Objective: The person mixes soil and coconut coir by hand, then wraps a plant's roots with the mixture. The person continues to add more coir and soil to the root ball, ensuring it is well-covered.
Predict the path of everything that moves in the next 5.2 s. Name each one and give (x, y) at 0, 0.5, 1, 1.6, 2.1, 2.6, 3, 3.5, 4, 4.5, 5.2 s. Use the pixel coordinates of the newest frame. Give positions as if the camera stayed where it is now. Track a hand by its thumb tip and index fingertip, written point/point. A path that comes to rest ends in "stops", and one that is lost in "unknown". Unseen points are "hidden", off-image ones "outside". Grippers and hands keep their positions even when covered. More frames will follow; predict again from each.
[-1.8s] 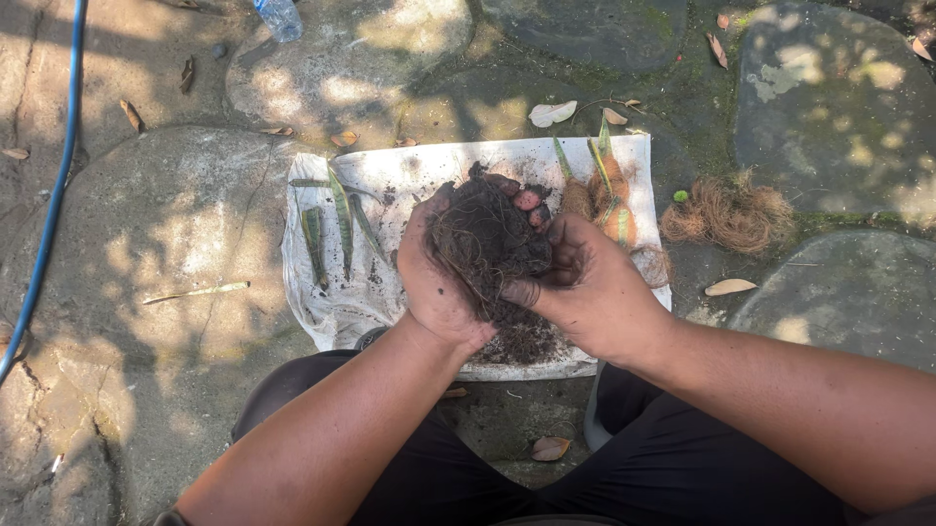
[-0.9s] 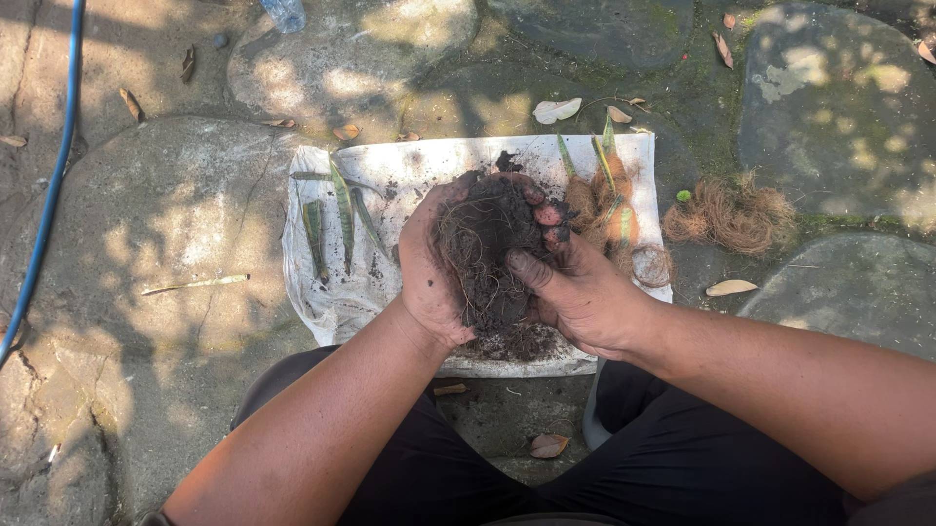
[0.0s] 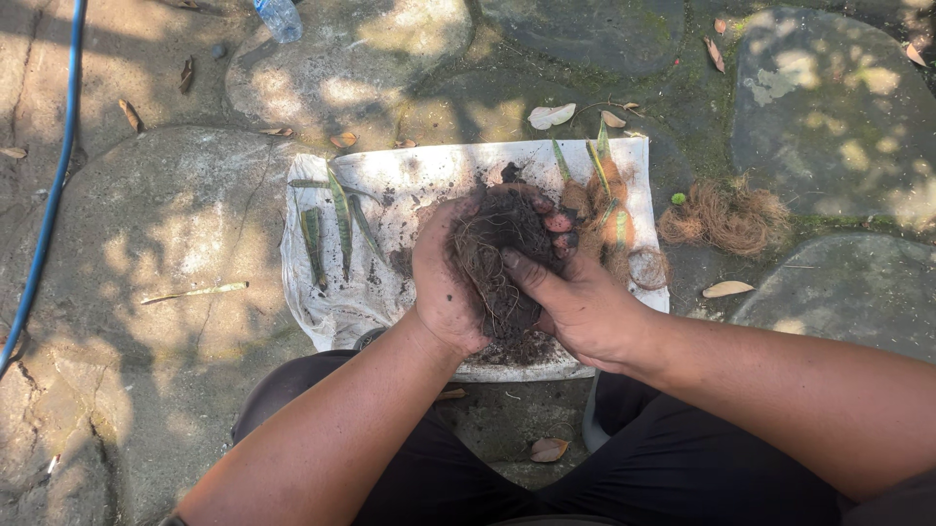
ball of dark soil mixed with coir: (502, 260) (498, 261) (523, 279) (525, 283) (524, 275) (533, 296) (542, 293) (527, 299) (526, 291) (522, 281) (513, 262)
left hand: (469, 193)/(534, 198) (466, 193)/(529, 198) (503, 220)/(536, 226) (503, 209)/(546, 216) (494, 216)/(532, 216) (530, 256)/(557, 245) (521, 268)/(535, 238) (514, 228)/(551, 235) (504, 218)/(543, 229) (491, 220)/(534, 227) (475, 204)/(538, 207)
right hand: (516, 254)/(490, 239) (519, 270)/(497, 248) (579, 202)/(536, 199) (561, 247)/(555, 220) (564, 283)/(535, 228) (534, 300)/(550, 256) (531, 272)/(524, 216) (551, 236)/(524, 242) (527, 258)/(512, 235) (532, 245)/(514, 227) (526, 239)/(503, 233)

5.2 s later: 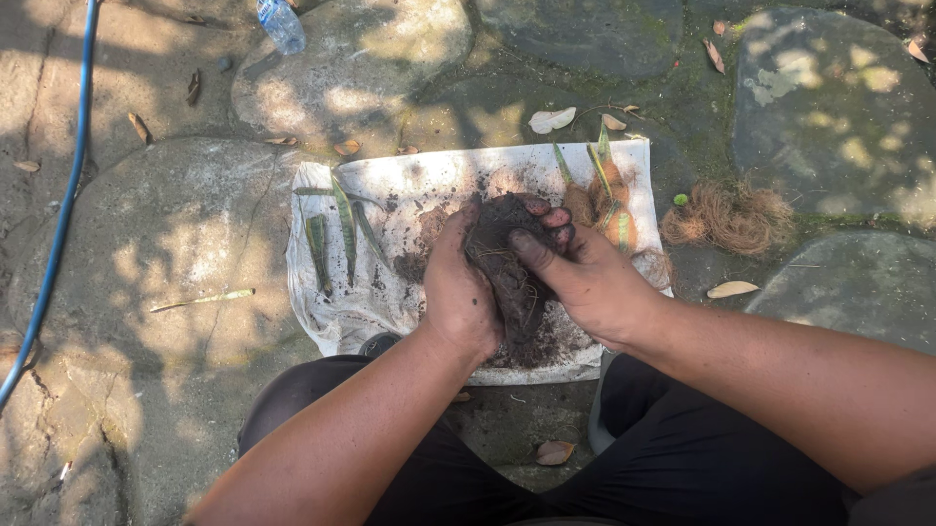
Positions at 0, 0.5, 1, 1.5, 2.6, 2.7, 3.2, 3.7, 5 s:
ball of dark soil mixed with coir: (510, 263) (475, 252) (184, 283) outside (237, 254) (262, 255) (486, 252) (577, 268) (575, 298)
broad snake plant cutting with yellow edge: (317, 250) (317, 250) hidden hidden hidden hidden (578, 158) (557, 196) (497, 147)
left hand: (471, 206)/(533, 208) (431, 183)/(501, 191) (78, 228)/(129, 208) outside (164, 207)/(200, 178) (188, 206)/(228, 187) (443, 172)/(515, 173) (522, 191)/(597, 205) (566, 218)/(568, 216)
right hand: (522, 240)/(500, 234) (563, 232)/(519, 218) (494, 292)/(493, 300) (420, 300)/(430, 299) (352, 299)/(352, 293) (388, 295)/(387, 288) (641, 270)/(615, 240) (645, 312)/(638, 285) (609, 380)/(605, 311)

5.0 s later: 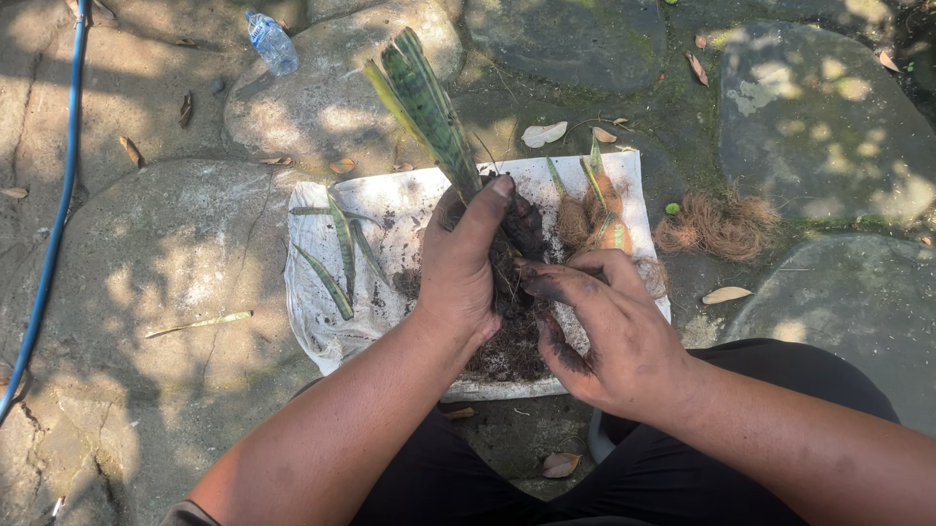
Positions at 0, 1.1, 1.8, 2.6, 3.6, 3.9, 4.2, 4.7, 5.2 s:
ball of dark soil mixed with coir: (512, 260) (519, 263) (509, 265) (511, 274) (495, 245) (516, 234) (520, 281) (543, 296) (552, 287)
broad snake plant cutting with yellow edge: (433, 124) (418, 145) (406, 141) (421, 131) (397, 137) (442, 134) (482, 166) (533, 186) (569, 169)
left hand: (499, 188)/(506, 190) (515, 195)/(504, 200) (501, 190)/(498, 190) (508, 193)/(505, 202) (462, 163)/(480, 181) (419, 178)/(515, 185) (488, 219)/(569, 212) (533, 245)/(577, 241) (507, 217)/(562, 215)
right hand: (546, 334)/(535, 269) (529, 303)/(536, 261) (518, 316)/(527, 265) (538, 302)/(538, 288) (544, 309)/(534, 269) (521, 345)/(545, 266) (535, 342)/(510, 272) (533, 286)/(579, 184) (559, 293)/(586, 183)

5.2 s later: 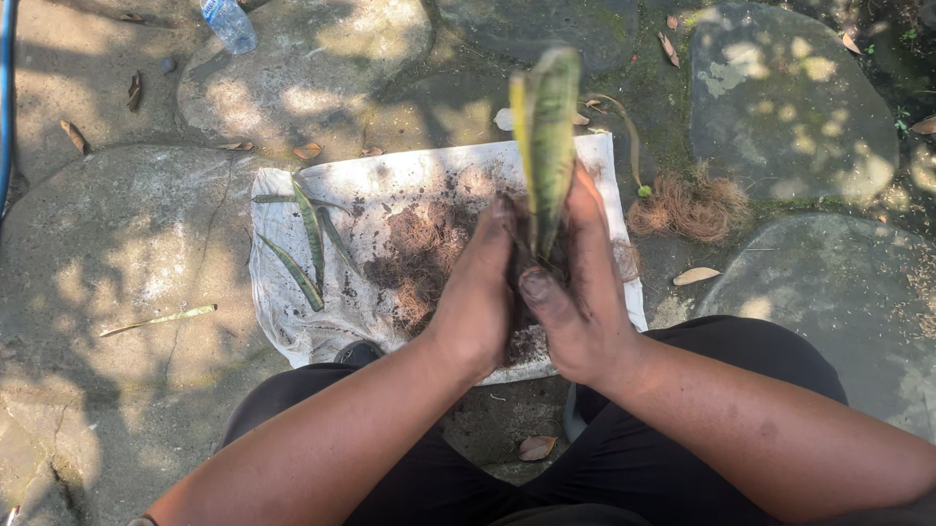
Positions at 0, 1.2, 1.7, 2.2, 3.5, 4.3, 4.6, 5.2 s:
ball of dark soil mixed with coir: (529, 278) (509, 282) (513, 274) (517, 276) (499, 259) (495, 274) (489, 246) (497, 259)
broad snake plant cutting with yellow edge: (546, 153) (621, 152) (641, 133) (682, 191) (619, 128) (560, 147) (564, 107) (616, 131)
left hand: (482, 204)/(539, 202) (426, 207)/(498, 209) (397, 217)/(473, 219) (422, 206)/(503, 199) (409, 206)/(479, 207) (409, 215)/(483, 213) (421, 202)/(487, 191) (402, 208)/(481, 201)
right hand: (537, 284)/(563, 168) (520, 221)/(496, 234) (548, 185)/(516, 215) (560, 204)/(528, 232) (519, 194)/(498, 219) (473, 236)/(485, 254) (508, 218)/(481, 193) (499, 196)/(488, 210)

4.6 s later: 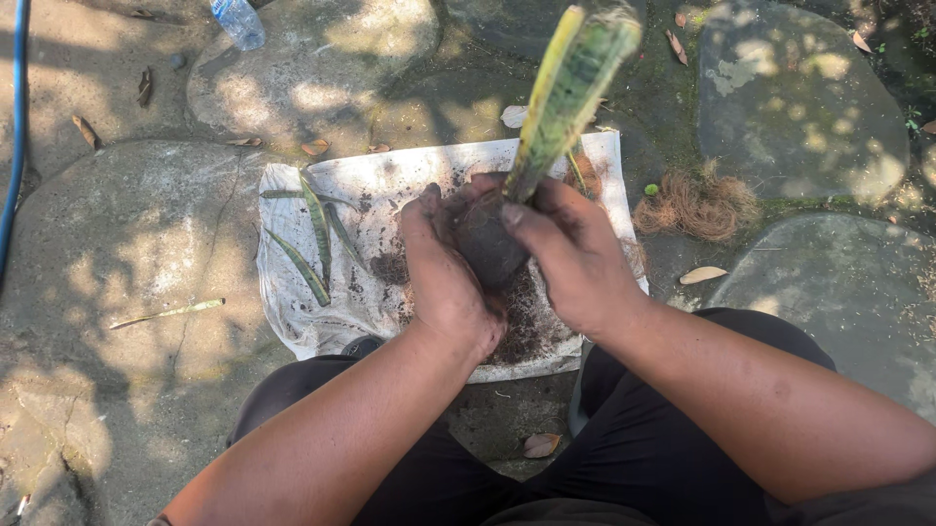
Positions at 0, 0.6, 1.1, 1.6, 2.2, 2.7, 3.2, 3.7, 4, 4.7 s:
ball of dark soil mixed with coir: (491, 241) (499, 254) (501, 276) (479, 226) (495, 271) (495, 260) (501, 239) (490, 263) (502, 232) (493, 262)
broad snake plant cutting with yellow edge: (567, 102) (620, 127) (635, 160) (580, 84) (579, 155) (574, 151) (581, 95) (587, 168) (612, 83) (595, 145)
left hand: (423, 197)/(489, 187) (404, 203)/(484, 197) (410, 198)/(497, 208) (376, 182)/(466, 176) (419, 206)/(488, 217) (419, 194)/(499, 202) (408, 195)/(482, 185) (409, 209)/(470, 204) (395, 195)/(476, 184) (414, 195)/(484, 199)
right hand: (511, 213)/(484, 189) (502, 191)/(491, 205) (496, 241)/(476, 245) (519, 196)/(480, 185) (489, 231)/(483, 242) (486, 223)/(475, 204) (524, 186)/(484, 185) (476, 240)/(469, 237) (538, 168)/(484, 172) (531, 240)/(495, 181)

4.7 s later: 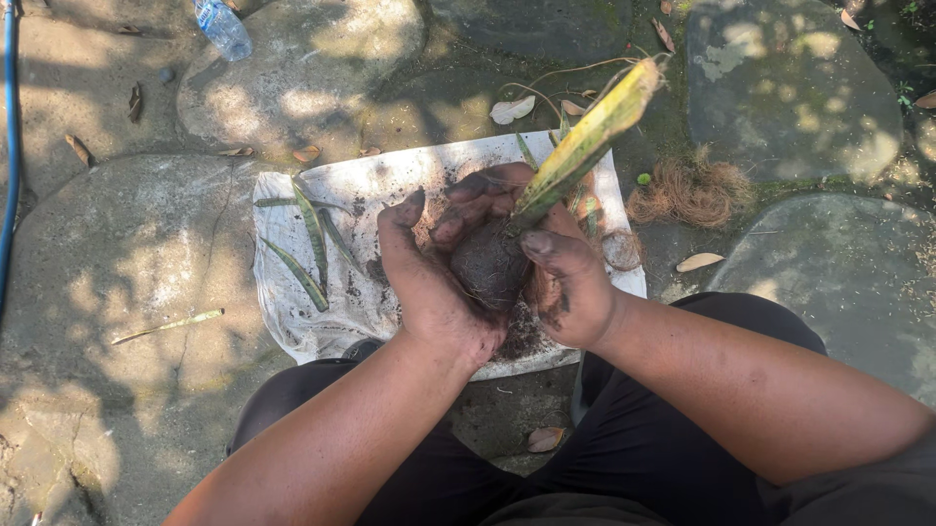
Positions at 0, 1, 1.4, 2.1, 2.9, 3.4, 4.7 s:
ball of dark soil mixed with coir: (490, 264) (502, 251) (488, 262) (495, 264) (500, 258) (503, 274) (521, 271)
broad snake plant cutting with yellow edge: (585, 143) (581, 115) (533, 137) (512, 154) (525, 147) (580, 144) (703, 195)
left hand: (408, 202)/(478, 203) (418, 195)/(479, 192) (429, 199)/(477, 203) (431, 201)/(487, 195) (416, 181)/(507, 182) (408, 202)/(492, 202) (428, 209)/(504, 184)
right hand: (525, 241)/(487, 184) (551, 199)/(497, 148) (505, 239)/(487, 170) (524, 238)/(499, 189) (528, 272)/(491, 191) (505, 222)/(492, 219) (540, 217)/(510, 240)

